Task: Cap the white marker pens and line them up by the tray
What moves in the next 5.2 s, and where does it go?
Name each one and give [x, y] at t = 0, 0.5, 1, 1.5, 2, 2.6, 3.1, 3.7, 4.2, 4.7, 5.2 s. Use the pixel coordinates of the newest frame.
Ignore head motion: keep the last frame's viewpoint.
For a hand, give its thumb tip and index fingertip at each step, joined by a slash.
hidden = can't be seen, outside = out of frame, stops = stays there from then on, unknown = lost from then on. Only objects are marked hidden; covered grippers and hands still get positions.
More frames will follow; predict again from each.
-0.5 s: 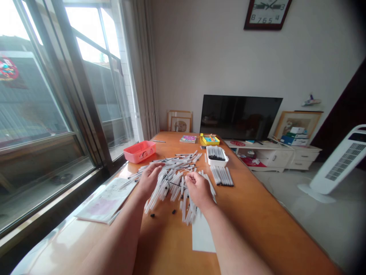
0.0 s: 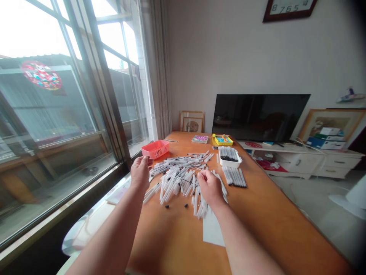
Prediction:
white marker pen: hidden [155, 189] [158, 182] [170, 164] [183, 163] [167, 160] [186, 169] [182, 170] [186, 168] [192, 170] [193, 170]
left hand: [149, 157]/[149, 159] [147, 197]/[150, 196] [158, 189]/[159, 183] [173, 168]/[172, 171] [186, 165]/[188, 165] [173, 160]/[173, 163] [188, 168]/[190, 169] [175, 161]/[176, 160] [178, 163]/[177, 166] unknown
right hand: [200, 174]/[200, 179] [199, 175]/[199, 180] [198, 175]/[198, 182] [193, 174]/[193, 182] [191, 171]/[189, 183] [193, 178]/[193, 181] [190, 173]/[187, 179] [188, 176]/[186, 184] [195, 170]/[196, 176] [203, 167]/[202, 173] [204, 167]/[204, 172]

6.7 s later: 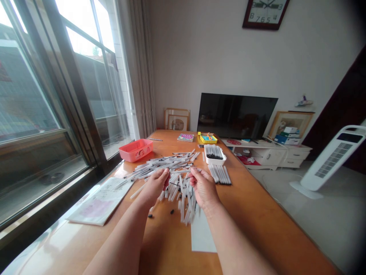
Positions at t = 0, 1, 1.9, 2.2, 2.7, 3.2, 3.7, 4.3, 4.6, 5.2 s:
white marker pen: [180, 172] [204, 161] [192, 171] [182, 182] [204, 160] [217, 155] [199, 156] hidden hidden hidden
left hand: [172, 169]/[168, 181] [171, 180]/[173, 179] [168, 187]/[173, 188] [164, 184]/[169, 188] [176, 183]/[181, 181] [179, 189]/[179, 195] [176, 185]/[180, 187] [168, 180]/[172, 181] stops
right hand: [192, 168]/[192, 170] [205, 165]/[204, 168] [196, 172]/[195, 170] [186, 186]/[182, 177] [208, 165]/[206, 159] [220, 157]/[221, 152] [198, 164]/[197, 165] [181, 167]/[178, 165] [181, 169]/[179, 168] [190, 170]/[188, 169]

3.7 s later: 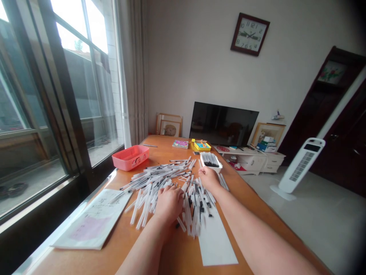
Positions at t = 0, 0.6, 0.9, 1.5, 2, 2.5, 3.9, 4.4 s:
white marker pen: hidden hidden [172, 177] [181, 177] [184, 188] [181, 188] [184, 185] [184, 186]
left hand: [181, 196]/[184, 197] [173, 190]/[176, 191] [171, 190]/[176, 191] [172, 188]/[175, 191] [176, 178]/[180, 175] [175, 178]/[175, 178] [179, 179]/[178, 179] [178, 178]/[177, 180]
right hand: [200, 173]/[198, 173] [181, 175]/[178, 173] [182, 178]/[179, 176] [193, 179]/[191, 177] [192, 194]/[189, 196] [186, 193]/[187, 204] [197, 184]/[191, 198] [193, 189]/[192, 197]

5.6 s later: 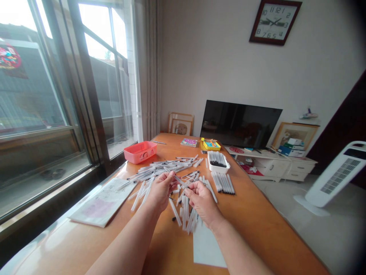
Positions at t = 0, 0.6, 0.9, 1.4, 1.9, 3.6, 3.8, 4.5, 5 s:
white marker pen: [181, 183] [182, 184] [182, 183] [166, 174] [149, 169] hidden hidden hidden hidden
left hand: [176, 172]/[174, 177] [179, 174]/[178, 181] [180, 175]/[180, 177] [175, 172]/[171, 179] [162, 166]/[160, 172] unknown
right hand: [186, 187]/[188, 192] [186, 188]/[187, 195] [185, 188]/[187, 195] [187, 191]/[188, 188] [191, 191]/[193, 197] [192, 191]/[192, 197] [193, 189]/[193, 194] [197, 187]/[195, 192] [199, 184]/[197, 191]

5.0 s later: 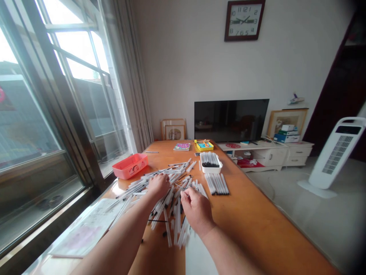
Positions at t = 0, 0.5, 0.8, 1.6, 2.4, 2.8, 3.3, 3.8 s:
white marker pen: hidden hidden hidden [179, 188] [187, 193] [186, 192] [190, 194] [186, 195]
left hand: [167, 181]/[169, 182] [173, 178]/[173, 179] [172, 177]/[172, 178] [178, 187]/[177, 192] [177, 197]/[178, 206] [183, 199]/[179, 208] [184, 198]/[185, 212] [186, 203]/[180, 213]
right hand: [185, 193]/[185, 200] [186, 192]/[186, 199] [186, 192]/[186, 200] [192, 185]/[190, 193] [201, 178]/[198, 182] stops

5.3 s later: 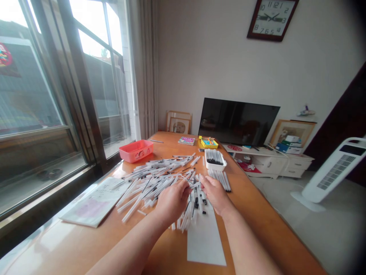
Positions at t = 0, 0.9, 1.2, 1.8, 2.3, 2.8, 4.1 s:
white marker pen: [193, 186] [192, 184] [189, 185] [190, 184] [189, 185] [174, 175] [158, 170]
left hand: [190, 190]/[187, 195] [188, 189]/[182, 194] [188, 188]/[183, 191] [186, 186]/[179, 194] [187, 187]/[180, 195] [177, 174]/[180, 176] [163, 167]/[161, 171]
right hand: [201, 175]/[203, 186] [198, 176]/[199, 187] [198, 177]/[196, 183] [196, 178]/[196, 186] [196, 178]/[196, 187] [195, 181]/[192, 176] [181, 195]/[181, 197]

